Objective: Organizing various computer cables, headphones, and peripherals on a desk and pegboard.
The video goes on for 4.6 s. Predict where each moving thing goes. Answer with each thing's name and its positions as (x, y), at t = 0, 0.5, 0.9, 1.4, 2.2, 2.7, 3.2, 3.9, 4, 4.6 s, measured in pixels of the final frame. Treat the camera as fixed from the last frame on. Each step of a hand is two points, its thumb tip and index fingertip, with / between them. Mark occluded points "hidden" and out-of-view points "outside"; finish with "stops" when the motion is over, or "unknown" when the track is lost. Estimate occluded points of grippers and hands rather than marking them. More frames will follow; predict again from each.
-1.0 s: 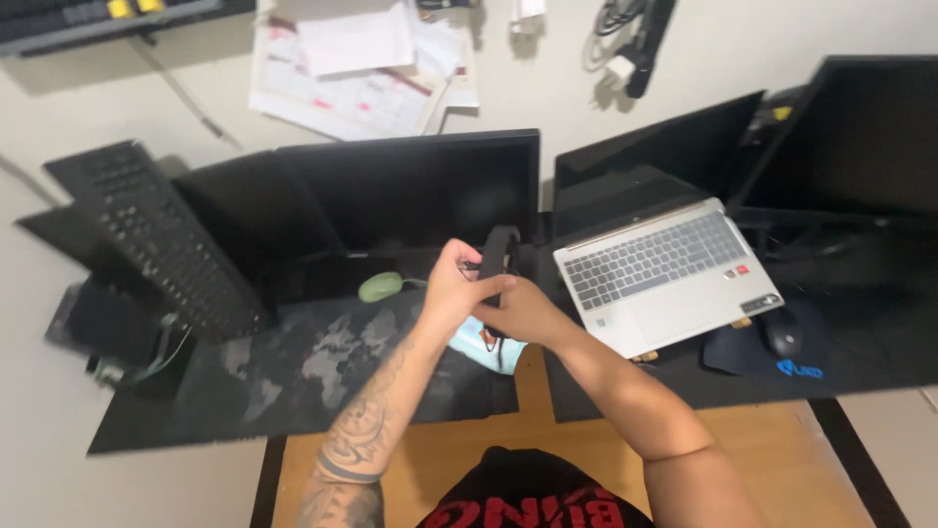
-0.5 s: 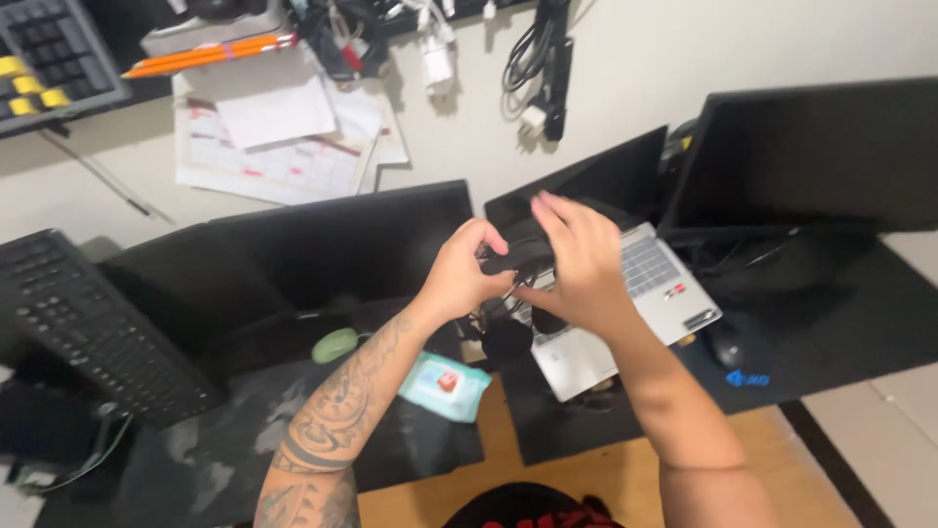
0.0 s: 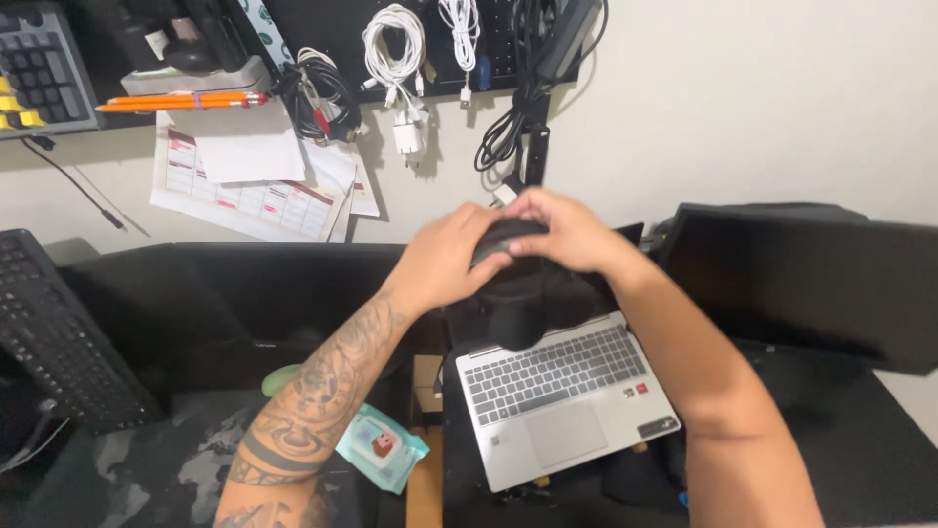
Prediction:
black headphones with cable: (513, 276) (462, 144) (431, 107) (489, 86) (482, 87) (485, 84) (468, 143) stops
left hand: (494, 260)/(501, 220) (428, 109)/(420, 78) (400, 49)/(395, 18) (459, 28)/outside (452, 21)/outside (452, 57)/outside (422, 358)/(422, 331) (363, 491)/(332, 467) (375, 487)/(348, 456) (481, 502)/(485, 485)
right hand: (513, 250)/(505, 219) (456, 86)/(454, 55) (440, 41)/(443, 13) (508, 17)/outside (496, 37)/(515, 18) (496, 66)/outside (469, 327)/(468, 285) (396, 515)/(390, 475) (408, 516)/(401, 475) (524, 517)/(539, 474)

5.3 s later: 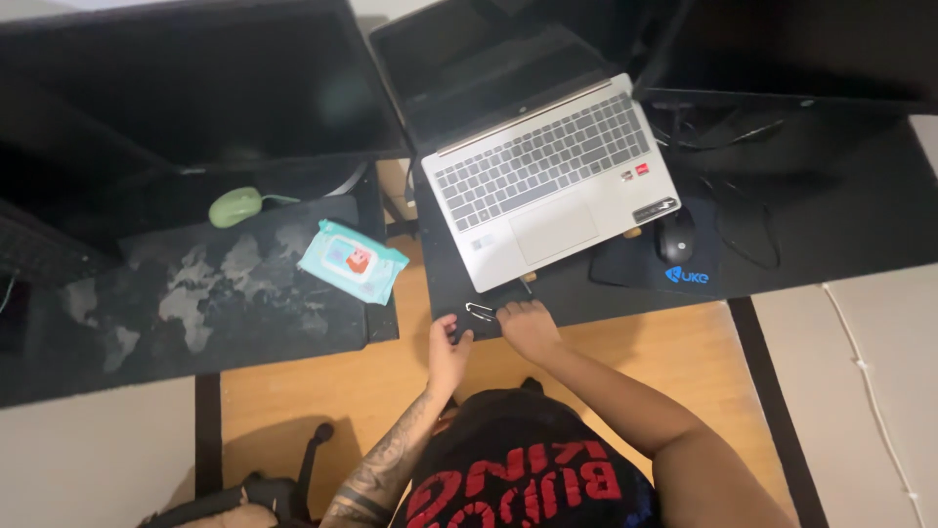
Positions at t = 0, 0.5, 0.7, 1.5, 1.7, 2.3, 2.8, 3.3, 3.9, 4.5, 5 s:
eyeglasses: (491, 311) (391, 282) (352, 242) outside outside outside outside outside hidden hidden outside
left hand: (470, 333)/(455, 317) (377, 305)/(386, 293) (339, 293)/(356, 275) (153, 217)/(162, 166) (189, 239)/(195, 214) (217, 255)/(232, 236) (232, 273)/(245, 253) (248, 273)/(262, 256) (254, 261)/(271, 247) (274, 247)/(290, 237) (266, 257)/(283, 245)
right hand: (504, 324)/(506, 323) (394, 307)/(396, 281) (344, 266)/(341, 246) outside outside outside outside outside unknown

